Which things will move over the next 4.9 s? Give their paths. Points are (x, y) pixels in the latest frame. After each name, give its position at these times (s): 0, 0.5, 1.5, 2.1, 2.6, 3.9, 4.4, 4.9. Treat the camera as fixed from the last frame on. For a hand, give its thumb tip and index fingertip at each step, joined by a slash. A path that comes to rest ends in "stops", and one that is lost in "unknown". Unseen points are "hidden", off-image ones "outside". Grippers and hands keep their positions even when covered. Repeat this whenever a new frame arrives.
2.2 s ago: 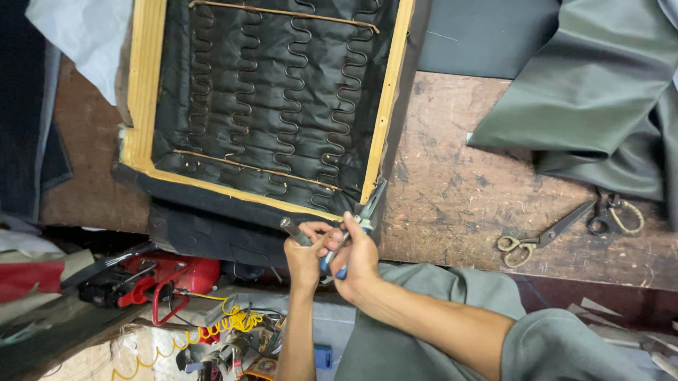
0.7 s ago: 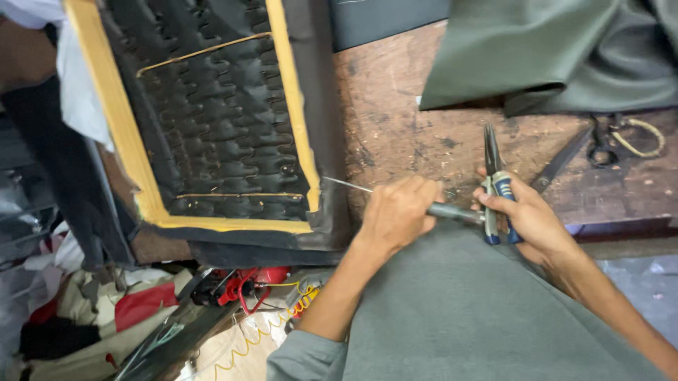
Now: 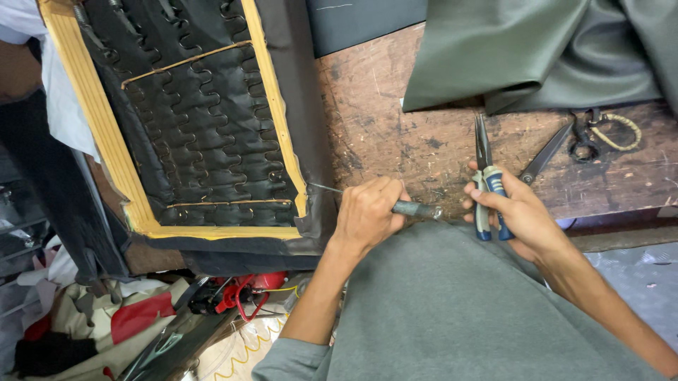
blue-handled needle-nose pliers: (487, 178) (576, 268) (436, 241) (483, 207) (449, 219) (449, 192) (445, 195) (436, 202)
gray-handled screwdriver: (379, 202) (376, 205) (357, 211) (227, 192) (270, 199) (247, 219) (267, 216) (313, 181)
left hand: (398, 204)/(398, 199) (394, 204)/(391, 200) (384, 218)/(377, 214) (228, 178)/(222, 199) (300, 177)/(283, 204) (266, 199)/(255, 226) (297, 192)/(276, 220) (337, 176)/(321, 184)
right hand: (474, 194)/(469, 170) (487, 244)/(517, 210) (446, 260)/(428, 235) (468, 233)/(482, 177) (445, 242)/(443, 188) (435, 217)/(444, 157) (436, 220)/(442, 164) (433, 221)/(437, 173)

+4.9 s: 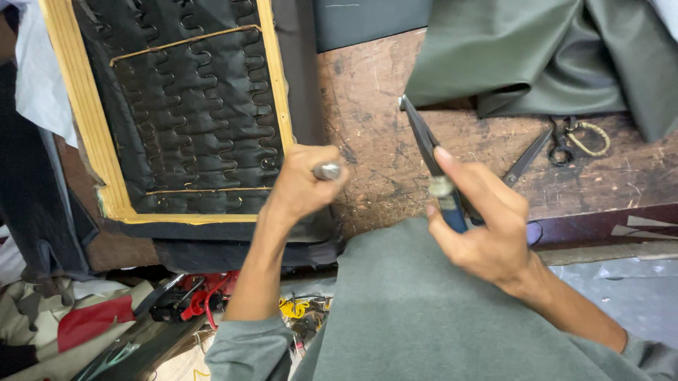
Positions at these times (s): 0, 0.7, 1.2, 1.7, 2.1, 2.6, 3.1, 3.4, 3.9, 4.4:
blue-handled needle-nose pliers: (442, 186) (417, 231) (444, 200) (423, 193) (422, 193) (429, 197) (434, 198) (397, 196) (363, 190) (363, 190)
gray-handled screwdriver: (320, 171) (319, 216) (212, 197) (250, 181) (185, 243) (204, 237) (219, 231) (228, 228) (273, 198) (276, 198)
left hand: (343, 168)/(328, 175) (334, 210)/(326, 205) (209, 171)/(207, 193) (225, 165)/(226, 182) (200, 221)/(195, 246) (298, 326)/(266, 341) (293, 302)/(260, 314) (264, 204)/(245, 227) (297, 168)/(283, 185) (299, 167)/(285, 180)
right hand: (436, 207)/(448, 156) (420, 248)/(402, 223) (442, 218)/(448, 171) (425, 223)/(414, 168) (427, 224)/(415, 172) (437, 228)/(422, 177) (433, 229)/(424, 180) (400, 220)/(392, 185) (368, 207)/(355, 178) (370, 206)/(356, 176)

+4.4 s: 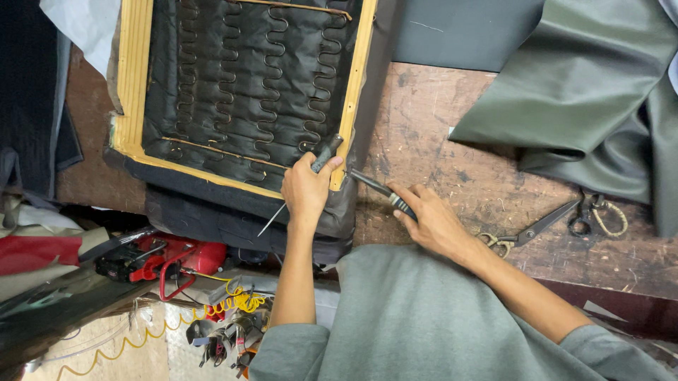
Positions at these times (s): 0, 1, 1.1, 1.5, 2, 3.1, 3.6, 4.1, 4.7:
blue-handled needle-nose pliers: (395, 199) (396, 196) (391, 195) (395, 194) (393, 193) (395, 195) (380, 198) (383, 200) (465, 208)
gray-handled screwdriver: (306, 180) (307, 179) (308, 178) (308, 180) (308, 179) (324, 185) (328, 183) (324, 181) (315, 178)
left hand: (341, 157)/(319, 165) (342, 159)/(321, 171) (343, 159)/(321, 171) (342, 159)/(321, 172) (342, 160)/(320, 174) (355, 169)/(337, 176) (352, 170)/(339, 176) (353, 171)/(336, 176) (350, 157)/(327, 170)
right hand: (397, 215)/(392, 183) (397, 212)/(394, 181) (395, 210)/(391, 179) (400, 208)/(393, 176) (396, 207)/(390, 178) (390, 210)/(390, 183) (373, 211)/(377, 182) (376, 220)/(371, 210) (460, 229)/(459, 209)

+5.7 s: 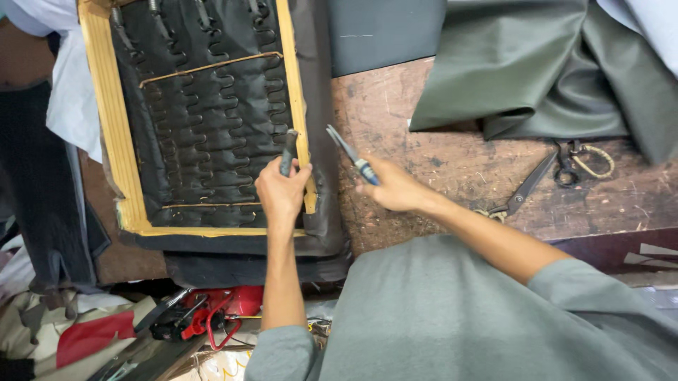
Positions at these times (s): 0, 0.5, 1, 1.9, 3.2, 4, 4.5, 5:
blue-handled needle-nose pliers: (361, 165) (365, 179) (380, 174) (381, 171) (454, 276) (413, 186) (393, 194) (338, 207)
gray-handled screwdriver: (284, 178) (285, 185) (206, 161) (242, 162) (304, 186) (223, 185) (196, 195) (274, 186)
left hand: (307, 166)/(294, 169) (308, 170)/(295, 169) (229, 131)/(236, 169) (263, 137)/(255, 173) (333, 179)/(330, 175) (202, 167)/(209, 183) (199, 172)/(203, 197) (294, 170)/(284, 173)
right hand: (359, 190)/(359, 174) (361, 201)/(360, 188) (370, 194)/(367, 172) (373, 192)/(369, 170) (374, 238)/(361, 207) (405, 215)/(409, 149) (392, 228)/(385, 181) (341, 223)/(336, 218)

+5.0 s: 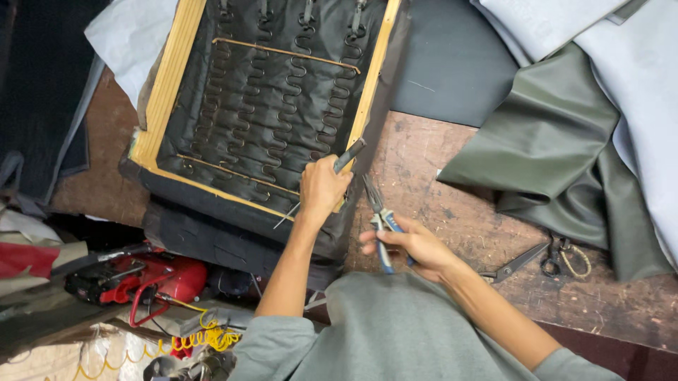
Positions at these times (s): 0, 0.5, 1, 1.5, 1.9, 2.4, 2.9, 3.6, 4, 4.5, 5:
blue-handled needle-nose pliers: (382, 218) (383, 213) (395, 204) (378, 217) (371, 219) (430, 225) (441, 251) (425, 238) (425, 238) (420, 228) (427, 234)
gray-handled screwdriver: (326, 178) (325, 179) (329, 178) (327, 187) (325, 187) (330, 184) (242, 233) (213, 212) (195, 217) (201, 228) (210, 240)
wood-framed seat with springs and dark cover: (271, 99) (271, 99) (271, 99) (271, 99) (271, 99) (271, 99) (271, 99) (284, 113) (280, 119) (273, 110) (283, 112)
left hand: (351, 172)/(340, 171) (353, 175)/(336, 176) (353, 181)/(339, 178) (356, 190)/(339, 186) (355, 189)/(339, 183) (356, 187)/(340, 181) (268, 202)/(249, 209) (229, 200)/(216, 207) (210, 204)/(199, 210) (208, 205)/(202, 215) (206, 217)/(205, 226)
right hand: (381, 232)/(374, 227) (381, 233)/(379, 213) (405, 227)/(392, 193) (370, 234)/(377, 202) (361, 232)/(365, 206) (435, 239)/(414, 227) (435, 268)/(435, 253) (417, 248)/(421, 236) (419, 248)/(425, 226) (416, 239)/(425, 221) (419, 243)/(418, 237)

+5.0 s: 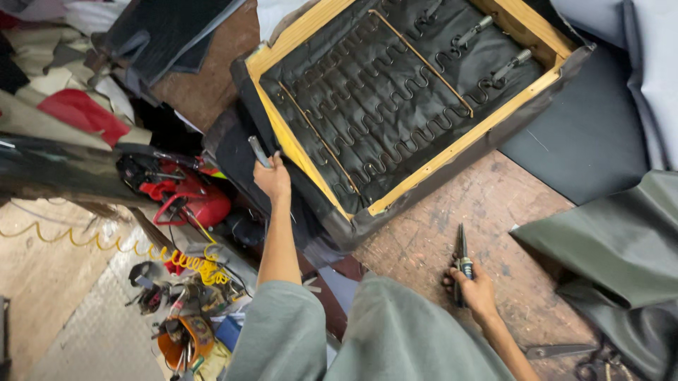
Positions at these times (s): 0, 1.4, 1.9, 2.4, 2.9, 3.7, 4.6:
blue-handled needle-nose pliers: (464, 264) (483, 267) (482, 273) (483, 272) (484, 274) (483, 274) (479, 269)
gray-handled screwdriver: (270, 173) (380, 253) (356, 220) (358, 211) (358, 212) (385, 218) (416, 181)
wood-framed seat with springs and dark cover: (383, 91) (406, 82) (408, 83) (401, 83) (408, 82) (426, 77) (425, 72)
left hand: (276, 152)/(271, 159) (391, 258)/(398, 252) (380, 229)/(369, 222) (383, 225)/(373, 220) (381, 227)/(368, 219) (414, 225)/(406, 217) (438, 186)/(431, 181)
right hand: (453, 268)/(453, 262) (473, 271)/(475, 259) (472, 276)/(474, 266) (473, 277)/(474, 266) (476, 277)/(477, 266) (473, 278)/(475, 266) (471, 273)/(471, 267)

